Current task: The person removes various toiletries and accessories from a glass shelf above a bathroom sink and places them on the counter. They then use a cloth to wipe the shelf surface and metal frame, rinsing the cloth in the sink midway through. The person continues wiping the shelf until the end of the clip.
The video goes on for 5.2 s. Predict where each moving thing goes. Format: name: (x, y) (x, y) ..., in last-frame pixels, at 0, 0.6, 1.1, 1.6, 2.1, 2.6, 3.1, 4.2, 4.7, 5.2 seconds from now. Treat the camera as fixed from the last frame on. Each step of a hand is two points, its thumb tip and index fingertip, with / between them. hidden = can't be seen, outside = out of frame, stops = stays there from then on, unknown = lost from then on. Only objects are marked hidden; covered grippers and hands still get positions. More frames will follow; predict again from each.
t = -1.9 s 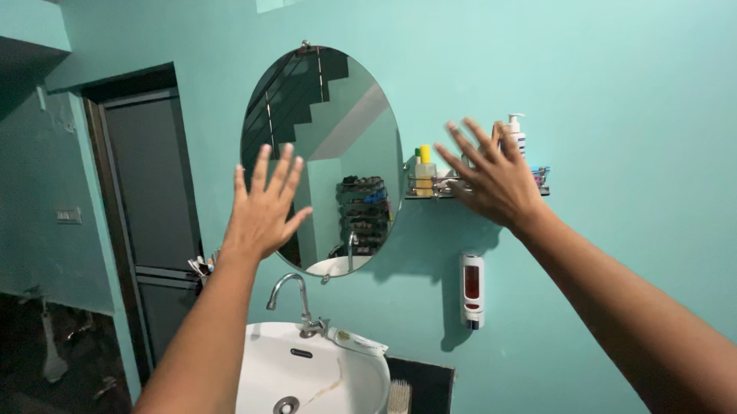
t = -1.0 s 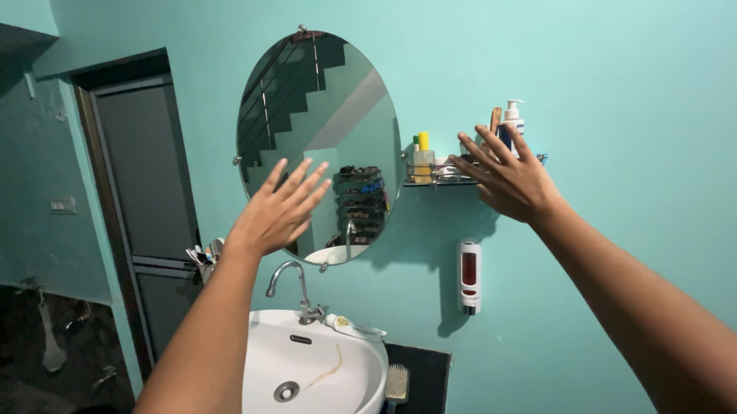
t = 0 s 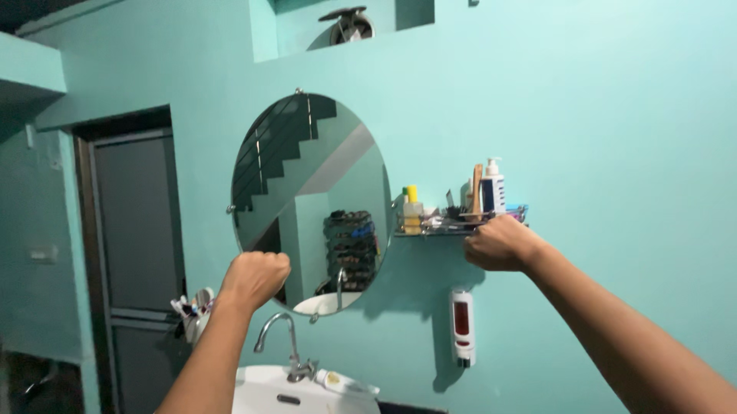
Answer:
orange tube with black cap: (477, 192) (477, 192) (477, 192) (477, 192) (477, 192) (473, 162) (405, 207) outside stops
white and blue pump bottle: (493, 195) (493, 195) (493, 195) (493, 195) (493, 195) (513, 175) (480, 185) outside stops
left hand: (277, 265)/(272, 272) (338, 194)/(331, 218) (369, 200)/(363, 221) (462, 181)/(448, 174) (477, 181)/(455, 172) (460, 154)/(451, 157) (397, 193)/(391, 192) outside outside (373, 312)/(373, 294)
right hand: (473, 249)/(491, 253) (443, 290)/(462, 287) (493, 256)/(512, 254) (530, 204)/(552, 202) (487, 194)/(511, 175) (498, 180)/(516, 170) (471, 185)/(484, 176) outside outside (445, 292)/(445, 290)

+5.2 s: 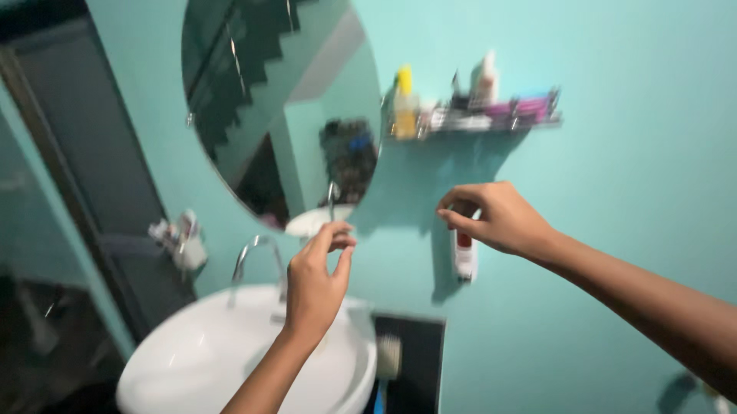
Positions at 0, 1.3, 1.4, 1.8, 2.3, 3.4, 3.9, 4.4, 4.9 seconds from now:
black and red paddle hairbrush: (462, 106) (462, 106) (462, 106) (461, 102) (426, 83) outside outside outside hidden
small dark red comb: hidden hidden hidden (499, 32) (535, 41) outside outside outside (407, 392)
left hand: (348, 250)/(346, 226) (445, 87)/(451, 85) (445, 88)/(454, 83) (442, 101)/(446, 102) (381, 76)/(387, 68) outside outside outside (374, 237)/(380, 206)
right hand: (445, 218)/(446, 213) (473, 73)/(452, 73) (461, 84)/(460, 83) (495, 47)/(489, 38) (549, 45)/(549, 33) outside (367, 403)/(368, 395) outside/(417, 412) (462, 185)/(458, 178)

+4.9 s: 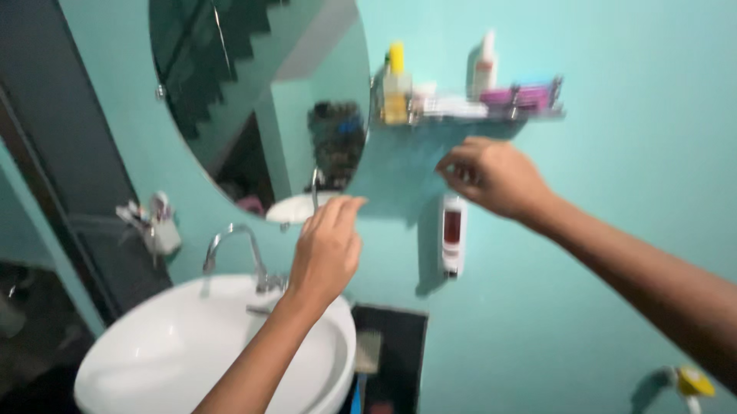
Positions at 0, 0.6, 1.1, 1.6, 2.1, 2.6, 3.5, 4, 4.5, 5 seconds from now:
flattened white tube: (456, 108) (456, 108) (456, 108) (434, 67) (453, 42) (371, 95) (204, 152) (176, 296) (344, 266) (409, 319)
left hand: (353, 234)/(361, 200) (418, 83)/(419, 69) (410, 108)/(417, 99) (397, 76)/(401, 63) (447, 61)/(437, 35) (371, 119)/(369, 85) (74, 61)/(190, 77) (33, 106)/(67, 182) (314, 176)/(328, 197) (380, 263)/(379, 266)
right hand: (452, 181)/(448, 172) (540, 69)/(528, 54) (494, 60)/(484, 56) (451, 68)/(448, 63) (459, 50)/(459, 24) (386, 106)/(382, 90) (182, 86)/(191, 162) (133, 279)/(193, 298) (340, 260)/(345, 257) (395, 307)/(410, 332)

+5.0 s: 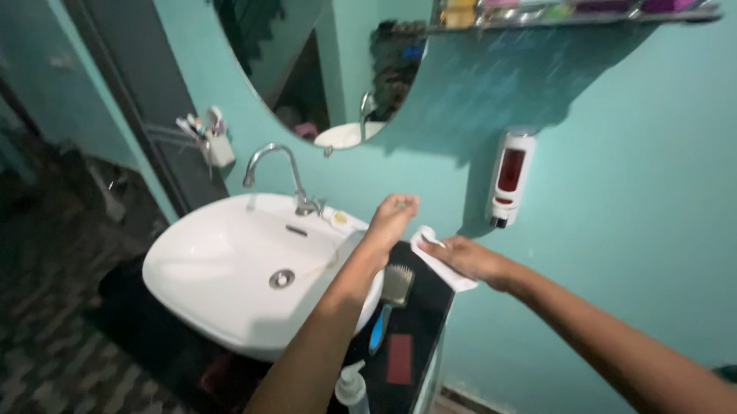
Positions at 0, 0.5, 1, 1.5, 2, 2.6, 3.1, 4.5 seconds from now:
flattened white tube: (442, 262) (394, 339) hidden hidden hidden hidden hidden hidden
magenta bottle: (628, 5) (628, 5) (628, 5) (628, 5) (628, 5) outside outside outside
clear bottle with yellow cap: (459, 13) (459, 13) (459, 13) (459, 13) (459, 13) (459, 13) (459, 13) outside
left hand: (418, 200)/(417, 203) (398, 283)/(397, 277) (413, 109)/(409, 98) outside outside outside outside outside
right hand: (428, 248)/(440, 276) (403, 334)/(400, 335) (490, 146)/(475, 135) outside outside outside outside outside

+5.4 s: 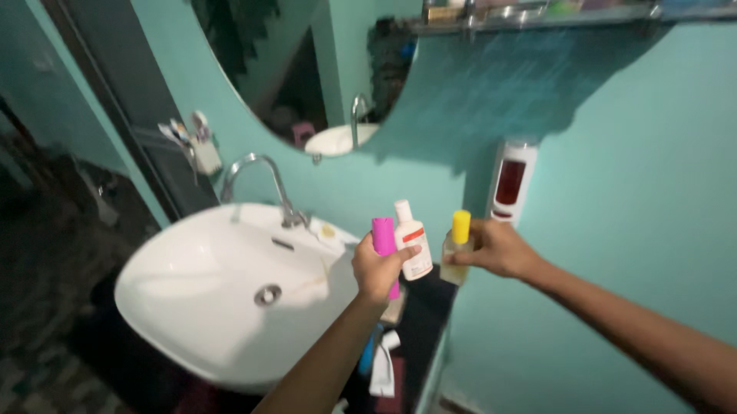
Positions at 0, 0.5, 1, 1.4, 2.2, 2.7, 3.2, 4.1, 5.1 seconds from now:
magenta bottle: (386, 253) (396, 294) (395, 307) (397, 311) (416, 321) (415, 325) stops
white bottle with red label: (412, 244) (410, 296) (411, 309) (419, 313) (418, 304) stops
clear bottle with yellow cap: (457, 250) (439, 290) (428, 285) stops
left hand: (415, 251)/(398, 240) (417, 304)/(395, 288) (416, 314)/(394, 300) (418, 316)/(402, 307) (419, 305)/(422, 319) (377, 317)/(386, 313) (398, 286)/(395, 284) outside outside
right hand: (450, 263)/(457, 241) (435, 297)/(445, 289) (430, 304)/(445, 276) (428, 323)/(425, 308) (427, 354)/(418, 328) (410, 351)/(414, 327) (442, 322)/(440, 324) unknown

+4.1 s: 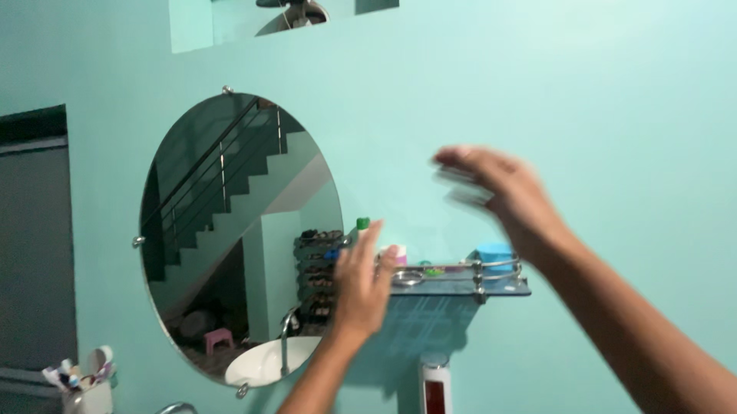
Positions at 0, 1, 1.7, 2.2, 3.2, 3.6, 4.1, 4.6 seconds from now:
white bottle with green cap: (363, 232) (365, 245) (343, 219) (294, 262) outside outside outside outside
small purple jar with white lid: (396, 256) (396, 256) (394, 261) (384, 209) outside outside hidden hidden
left hand: (393, 245)/(381, 217) (376, 227)/(349, 216) (343, 210)/(317, 191) (293, 254)/(265, 228) outside outside outside outside
right hand: (469, 155)/(447, 158) (392, 241)/(404, 229) (380, 257)/(397, 236) (375, 209)/(405, 184) outside outside outside outside

